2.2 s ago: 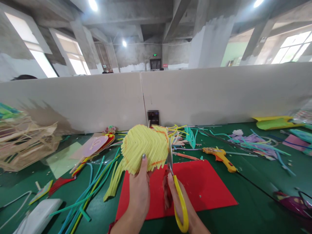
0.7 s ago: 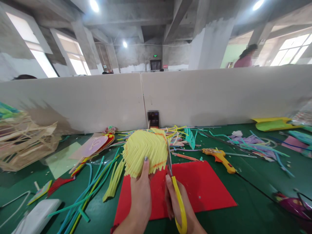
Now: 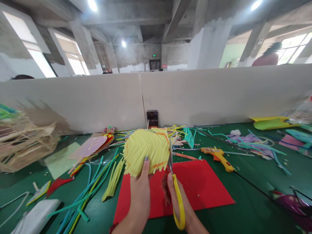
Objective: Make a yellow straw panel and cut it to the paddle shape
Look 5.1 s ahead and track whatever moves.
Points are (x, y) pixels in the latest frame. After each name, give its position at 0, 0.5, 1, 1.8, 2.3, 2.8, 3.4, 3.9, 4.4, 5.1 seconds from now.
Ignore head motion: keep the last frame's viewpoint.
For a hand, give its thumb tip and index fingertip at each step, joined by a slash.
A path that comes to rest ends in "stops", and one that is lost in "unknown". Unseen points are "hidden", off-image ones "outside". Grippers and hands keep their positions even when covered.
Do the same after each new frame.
scissors with yellow and red handles: (174, 177) (176, 177) (175, 176) (177, 174) (177, 174) (176, 173) (177, 173) (179, 171) stops
left hand: (146, 159)/(139, 151) (149, 160)/(143, 153) (148, 160)/(142, 153) (149, 160)/(143, 153) (150, 162)/(146, 154) (149, 160)/(143, 152) (149, 159)/(143, 152) (149, 158)/(145, 151) stops
right hand: (167, 173)/(163, 184) (170, 172)/(166, 185) (169, 172)/(169, 188) (171, 170)/(168, 183) (172, 169)/(171, 184) (169, 169)/(171, 184) (172, 169)/(170, 183) (175, 166)/(168, 179) (176, 166)/(169, 180) (174, 166)/(174, 183)

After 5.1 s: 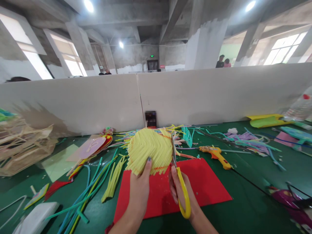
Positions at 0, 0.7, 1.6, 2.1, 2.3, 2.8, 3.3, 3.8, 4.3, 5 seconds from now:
yellow pipe-cleaner panel: (150, 151) (150, 152) (153, 154) (144, 147) (143, 155) (148, 180) (149, 182) stops
scissors with yellow and red handles: (178, 170) (178, 170) (180, 168) (183, 166) (185, 169) (218, 174) (226, 182) stops
left hand: (150, 159)/(145, 152) (149, 158)/(145, 152) (153, 161)/(150, 155) (144, 153)/(139, 146) (142, 160)/(139, 152) (145, 181)/(145, 173) (133, 172)/(130, 160) (132, 180)/(131, 169) (134, 181)/(138, 168) (139, 168)/(141, 162)
right hand: (172, 165)/(173, 181) (174, 165)/(168, 181) (173, 165)/(172, 181) (176, 159)/(172, 173) (176, 167)/(180, 172) (221, 181)/(222, 177) (188, 172)/(184, 171) (167, 165)/(170, 165) (170, 167)/(170, 166) (173, 167)/(175, 168)

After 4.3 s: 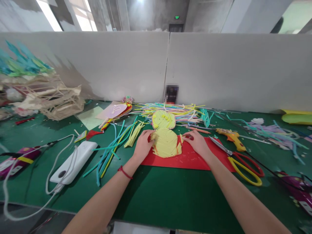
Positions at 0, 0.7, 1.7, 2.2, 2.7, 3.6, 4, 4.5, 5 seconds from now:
orange hot glue gun: (232, 136) (232, 136) (232, 136) (232, 136) (232, 136) (232, 136) (232, 136) (232, 136) (247, 128)
yellow pipe-cleaner offcut: hidden hidden (171, 147) (200, 137) stops
left hand: (152, 140)/(156, 132) (157, 131)/(159, 127) (172, 148)/(171, 141) (161, 137)/(161, 136) (169, 149)/(169, 149) (169, 146)/(168, 144) (168, 145)/(167, 143) (162, 140)/(162, 139) (155, 137)/(158, 136)
right hand: (184, 136)/(183, 137) (189, 135)/(190, 137) (176, 149)/(177, 152) (200, 134)/(203, 129) (175, 149)/(175, 150) (177, 147)/(177, 150) (175, 148)/(175, 151) (234, 138)/(241, 143) (247, 131)/(249, 132)

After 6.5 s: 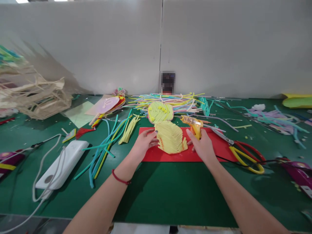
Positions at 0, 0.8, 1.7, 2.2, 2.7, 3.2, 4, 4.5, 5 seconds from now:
yellow pipe-cleaner panel: (171, 137) (160, 128) (157, 127) (156, 126) (156, 127) (155, 126) (155, 125) (145, 120) (147, 121)
orange hot glue gun: (195, 125) (201, 126) (192, 129) (193, 129) (193, 129) (193, 129) (202, 125) (195, 128) (197, 128)
left hand: (158, 132)/(157, 131) (156, 131)/(156, 128) (153, 131)/(154, 127) (153, 131)/(154, 127) (153, 130)/(154, 127) (153, 130)/(154, 126) (153, 130)/(155, 126) (145, 125)/(146, 122) (147, 126)/(147, 123)
right hand: (187, 130)/(193, 133) (188, 135)/(199, 136) (184, 139)/(192, 138) (185, 138)/(193, 137) (186, 138)/(192, 137) (187, 138)/(193, 137) (191, 133)/(200, 134) (189, 132)/(192, 131) (157, 142)/(158, 144)

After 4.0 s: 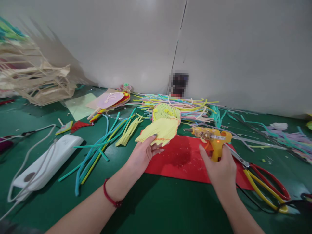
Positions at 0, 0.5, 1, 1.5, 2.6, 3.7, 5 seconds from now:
yellow pipe-cleaner panel: (159, 131) (149, 123) (150, 125) (162, 134) (167, 143) (165, 145) (165, 145)
orange hot glue gun: (215, 138) (207, 141) stops
short yellow pipe-cleaner piece: hidden (156, 149) (154, 150) (178, 161) (177, 169) (172, 165) (170, 166)
left hand: (156, 136)/(159, 132) (148, 130)/(150, 126) (151, 131)/(151, 127) (160, 140)/(160, 129) (160, 140)/(157, 140) (165, 165)/(166, 165) (164, 164)/(168, 165)
right hand: (200, 147)/(211, 149) (200, 146)/(202, 144) (160, 150)/(160, 152) (183, 161)/(181, 161) (183, 164)/(184, 167) (177, 163)/(183, 170) (177, 163)/(176, 166)

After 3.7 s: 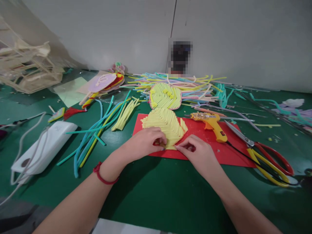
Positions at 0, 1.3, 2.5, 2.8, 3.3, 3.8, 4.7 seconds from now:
orange hot glue gun: (210, 122) (210, 122) (210, 122) (209, 120) (222, 113) (246, 117) (251, 119)
left hand: (163, 147)/(164, 147) (161, 146)/(165, 148) (161, 135)/(162, 137) (140, 112)/(145, 113) (137, 112)/(142, 114) (120, 107)/(124, 107) (130, 110)/(132, 111)
right hand: (175, 144)/(182, 151) (175, 145)/(175, 147) (191, 132)/(191, 135) (210, 124)/(215, 123) (229, 120)/(228, 123) (255, 121)/(254, 124) (222, 128)/(219, 124)

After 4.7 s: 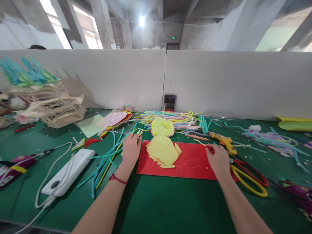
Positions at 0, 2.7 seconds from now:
scissors with yellow and red handles: (235, 165) (210, 145)
left hand: (140, 138)/(141, 139) (156, 142)/(155, 139)
right hand: (208, 149)/(206, 146) (199, 143)/(200, 142)

